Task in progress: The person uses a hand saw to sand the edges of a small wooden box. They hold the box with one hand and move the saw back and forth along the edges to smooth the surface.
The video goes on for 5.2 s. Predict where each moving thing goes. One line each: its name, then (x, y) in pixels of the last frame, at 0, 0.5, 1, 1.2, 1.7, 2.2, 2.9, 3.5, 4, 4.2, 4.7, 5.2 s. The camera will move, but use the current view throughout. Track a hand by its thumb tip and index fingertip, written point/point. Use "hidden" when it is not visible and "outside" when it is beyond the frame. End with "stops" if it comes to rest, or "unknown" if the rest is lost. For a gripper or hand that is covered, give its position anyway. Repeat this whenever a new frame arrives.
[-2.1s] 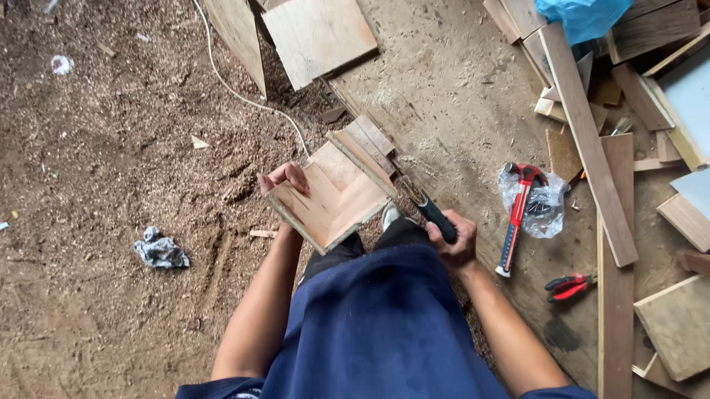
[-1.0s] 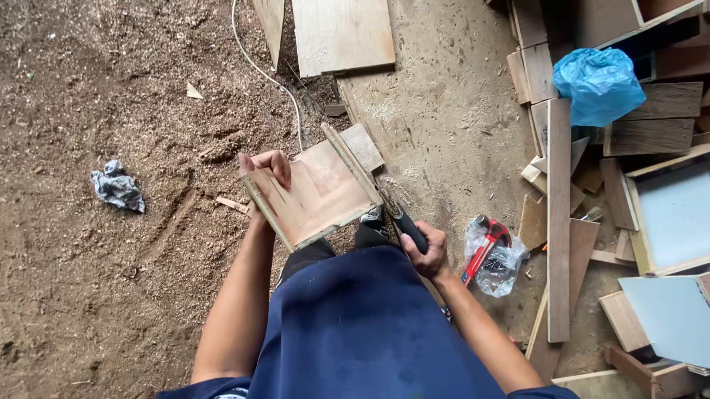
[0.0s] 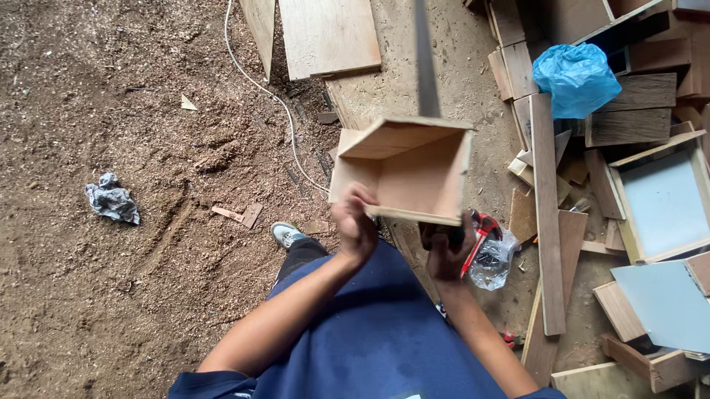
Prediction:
small wooden box: (404, 170) (414, 196) (431, 175) (443, 166) (442, 166) (442, 166) (443, 156) (439, 148) (435, 153) (426, 170) (425, 230) (429, 224)
hand saw with dark handle: (428, 105) (475, 160) (507, 163) (512, 162) (560, 186) (548, 194) (445, 192) (442, 166) (433, 141) (421, 156) (378, 257) (378, 248)
left hand: (351, 199)/(369, 205) (386, 181)/(394, 129) (417, 194)/(383, 156) (441, 213)/(385, 152) (409, 206)/(375, 126) (385, 177)/(361, 139) (353, 171)/(344, 162) (358, 179)/(348, 170) (361, 180)/(356, 174) (363, 192)/(356, 184) (365, 256)/(359, 251) (370, 246)/(366, 241)
right hand: (444, 241)/(451, 213) (461, 231)/(466, 223) (480, 230)/(478, 230) (483, 235)/(480, 231) (512, 304)/(519, 270) (521, 340)/(523, 294) (464, 320)/(463, 289) (465, 295)/(468, 261) (464, 267)/(464, 237) (454, 278)/(457, 243) (420, 343)/(419, 319) (401, 310)/(403, 305)

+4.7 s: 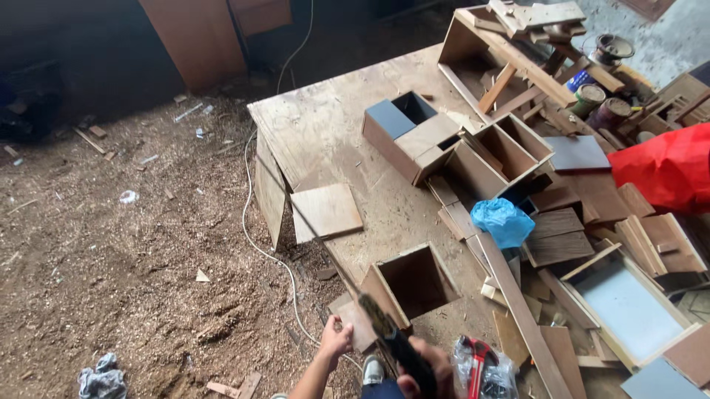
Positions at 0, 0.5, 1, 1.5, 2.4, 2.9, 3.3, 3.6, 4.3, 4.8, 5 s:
small wooden box: (405, 288) (408, 282) (408, 275) (411, 275) (415, 267) (420, 272) (408, 273) (409, 258) (408, 260) (411, 263) (405, 261)
hand saw with dark handle: (359, 295) (361, 297) (358, 300) (359, 307) (359, 290) (369, 304) (380, 338) (375, 320) (367, 305) (361, 295) (377, 327)
left hand: (353, 323)/(347, 319) (357, 312)/(352, 308) (357, 306)/(351, 300) (356, 305)/(350, 298) (351, 296)/(344, 290) (350, 287)/(346, 288) (343, 288)/(342, 290) (342, 282)/(330, 275) (335, 273)/(342, 289) stops
right hand: (404, 369)/(403, 353) (388, 355)/(390, 354) (381, 353)/(385, 345) (382, 361)/(388, 355) (381, 347)/(383, 342) (394, 363)/(398, 357) (403, 380)/(405, 375) (393, 363)/(400, 361) (377, 345)/(383, 347) (364, 328)/(371, 337) (394, 377)/(398, 372)

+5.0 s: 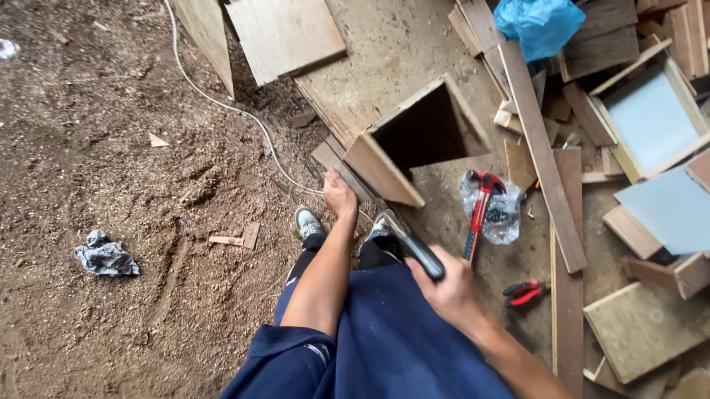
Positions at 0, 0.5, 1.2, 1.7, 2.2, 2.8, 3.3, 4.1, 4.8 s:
hand saw with dark handle: (388, 219) (384, 211) (389, 219) (395, 220) (395, 232) (380, 213) (388, 214) (373, 199) (406, 230)
right hand: (414, 264)/(418, 258) (406, 257)/(410, 252) (404, 266)/(414, 270) (416, 273)/(426, 274) (415, 277)/(426, 277) (394, 251)/(404, 253) (403, 257)/(413, 257) (380, 233)/(392, 230) (432, 284)/(438, 276)

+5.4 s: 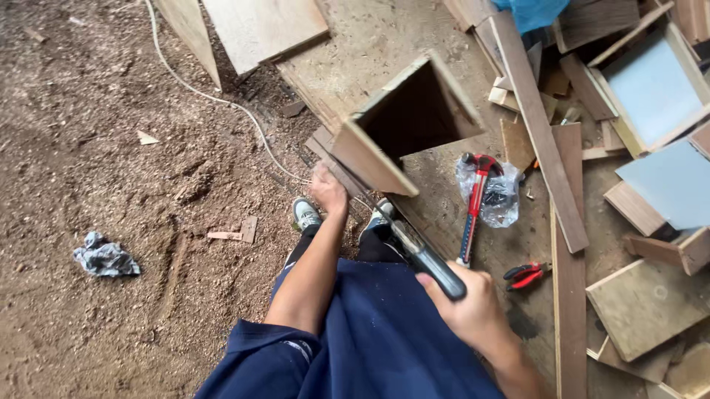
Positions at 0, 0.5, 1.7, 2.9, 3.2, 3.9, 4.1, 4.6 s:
hand saw with dark handle: (396, 227) (406, 229) (366, 193) (370, 186) (379, 202) (387, 202) (364, 194) (363, 190)
left hand: (317, 166)/(326, 167) (321, 166)/(330, 169) (321, 166)/(333, 177) (323, 166)/(335, 181) (320, 165)/(332, 176) (320, 165)/(332, 175) (319, 165)/(325, 166) (323, 165)/(333, 176)
right hand: (420, 274)/(429, 273) (430, 278)/(437, 270) (385, 237)/(397, 242) (398, 234)/(410, 210) (418, 265)/(430, 239) (424, 254)/(440, 233) (382, 227)/(394, 209) (386, 226)/(398, 206)

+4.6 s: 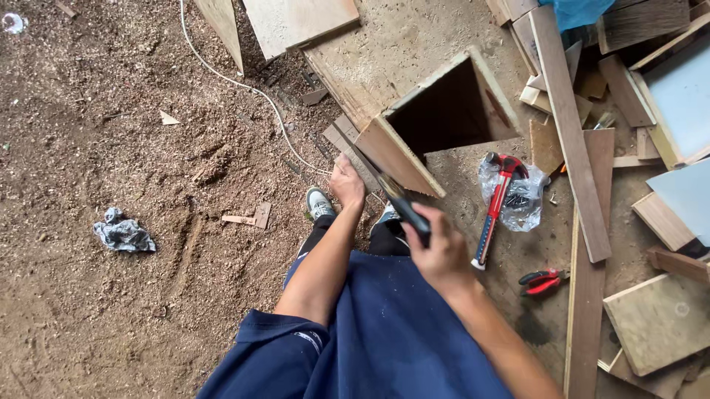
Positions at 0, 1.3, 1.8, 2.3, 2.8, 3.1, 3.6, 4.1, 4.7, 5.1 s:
small wooden box: (426, 124) (426, 144) (425, 134) (428, 133) (424, 123) (427, 126) (425, 122) (421, 126) (421, 127) (422, 133)
hand saw with dark handle: (385, 183) (395, 200) (386, 193) (382, 188) (386, 184) (424, 217) (420, 210) (412, 210) (420, 218) (389, 188)
right hand: (406, 221)/(420, 202) (422, 254)/(436, 229) (405, 237)/(417, 213) (400, 231)/(414, 207) (401, 225)/(415, 203) (461, 282)/(481, 252) (452, 275)/(471, 250) (446, 274)/(466, 247) (455, 281)/(475, 251) (407, 233)/(420, 211)

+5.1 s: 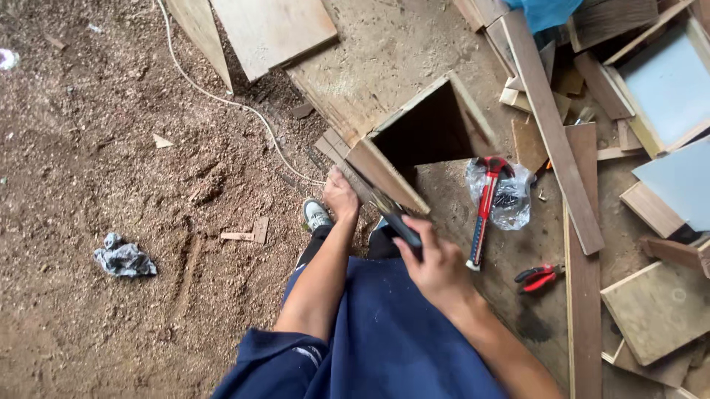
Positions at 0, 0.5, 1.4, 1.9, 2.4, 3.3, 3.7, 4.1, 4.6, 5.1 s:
small wooden box: (413, 142) (407, 140) (417, 145) (414, 148) (413, 151) (412, 147) (412, 148) (419, 141) (416, 145) (399, 121)
hand saw with dark handle: (379, 201) (374, 205) (403, 225) (395, 217) (385, 212) (375, 199) (406, 232) (372, 195) (369, 201) (400, 226)
right hand: (399, 244)/(410, 222) (389, 238)/(402, 217) (439, 283)/(454, 256) (430, 274)/(443, 249) (409, 257)/(422, 235) (398, 245)/(410, 225) (439, 290)/(455, 266) (390, 237)/(400, 216) (384, 235)/(395, 214) (430, 278)/(445, 253)

